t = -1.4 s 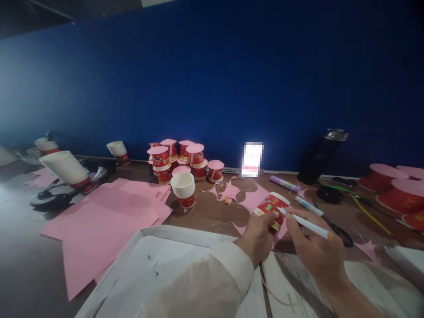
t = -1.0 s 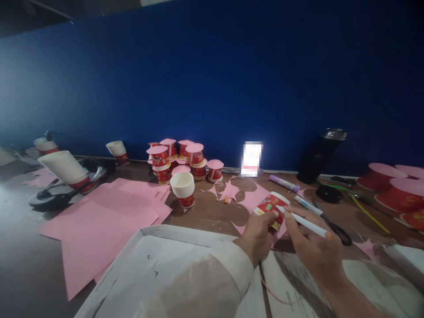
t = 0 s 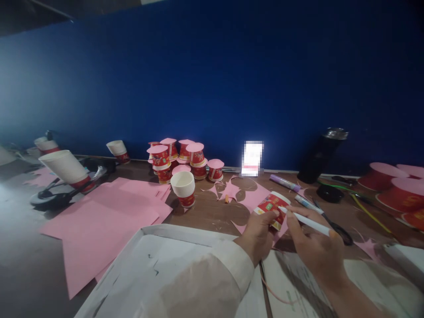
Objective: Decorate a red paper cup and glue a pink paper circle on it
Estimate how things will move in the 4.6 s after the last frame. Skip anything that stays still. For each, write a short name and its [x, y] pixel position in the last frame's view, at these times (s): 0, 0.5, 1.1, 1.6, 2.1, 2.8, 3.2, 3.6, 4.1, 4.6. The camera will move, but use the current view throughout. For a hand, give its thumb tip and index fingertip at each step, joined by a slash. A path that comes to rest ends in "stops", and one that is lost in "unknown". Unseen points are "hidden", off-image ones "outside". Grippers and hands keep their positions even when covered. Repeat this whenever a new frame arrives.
white marker with orange end: [307, 222] [309, 222] [314, 224] [307, 222] [309, 222] [325, 223] [322, 221] stops
right hand: [290, 213]/[287, 211] [290, 213]/[287, 212] [293, 212]/[290, 211] [289, 213]/[285, 211] [289, 213]/[286, 212] [300, 210]/[298, 208] stops

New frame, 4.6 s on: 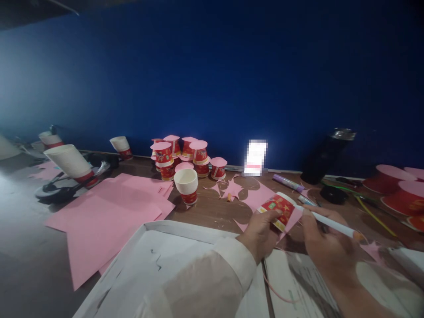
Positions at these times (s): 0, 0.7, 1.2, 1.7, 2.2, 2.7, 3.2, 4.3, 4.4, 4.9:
red paper cup: [279, 210] [280, 212] [286, 214] [288, 214] [278, 205] [276, 204] [276, 204] [307, 208] stops
white marker with orange end: [326, 222] [328, 222] [324, 212] [317, 210] [334, 221] [320, 230] [318, 228] [334, 221] [330, 222] [334, 222]
pink paper sheet with circular cutouts: [266, 204] [266, 204] [266, 204] [266, 204] [266, 204] [266, 204] [266, 204] [266, 204] [266, 211] [272, 217]
left hand: [284, 211]/[281, 204] [282, 212]/[283, 204] [283, 210]/[287, 202] [294, 211]/[294, 205] [295, 216]/[287, 206] [295, 219]/[289, 205] [294, 218]/[287, 203] [271, 233]/[267, 230] [262, 236]/[260, 231] [252, 230]/[261, 223]

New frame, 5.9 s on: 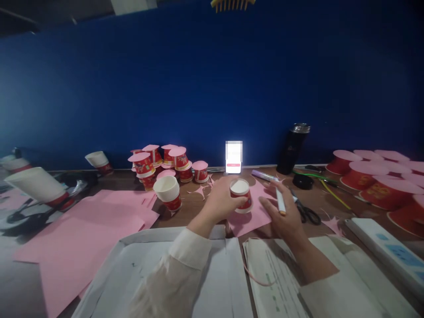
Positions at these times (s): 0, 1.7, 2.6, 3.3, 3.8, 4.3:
red paper cup: [240, 196] [246, 211] [246, 211] [245, 213] stops
white marker with orange end: [280, 200] [279, 201] [278, 201] [280, 201] [281, 201] [287, 210]
left hand: [247, 200]/[245, 184] [256, 210]/[251, 193] [256, 208]/[251, 195] [256, 211]/[251, 200] stops
right hand: [261, 198]/[269, 181] [269, 194]/[267, 187] [267, 195]/[266, 190] [268, 194]/[266, 189] [268, 193]/[266, 190] [270, 204]/[273, 212]

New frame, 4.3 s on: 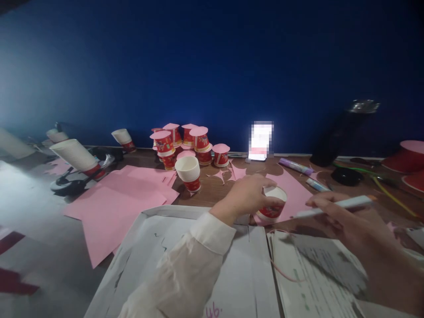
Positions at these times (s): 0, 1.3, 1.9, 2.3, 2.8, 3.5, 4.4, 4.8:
white marker with orange end: [335, 207] [304, 219] [293, 229] [291, 227] [294, 225] [303, 222] [306, 211] [304, 202]
left hand: [285, 203]/[279, 193] [287, 202]/[271, 199] [285, 202]/[272, 200] [285, 202]/[273, 199] [286, 202]/[273, 200] [285, 203]/[279, 196] stops
right hand: [311, 197]/[311, 207] [283, 218]/[285, 221] [277, 229]/[268, 223] [274, 227]/[264, 221] [280, 226]/[274, 223] [288, 220]/[285, 222] [290, 207]/[297, 218] [290, 200]/[309, 221]

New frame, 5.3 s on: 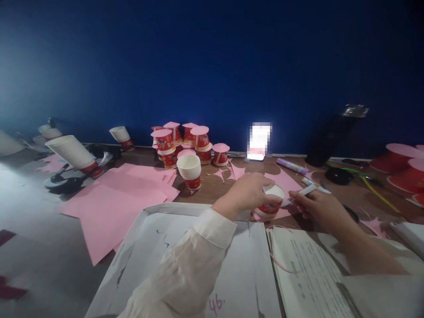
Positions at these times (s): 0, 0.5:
right hand: [288, 191]/[300, 209] [284, 185]/[290, 200]

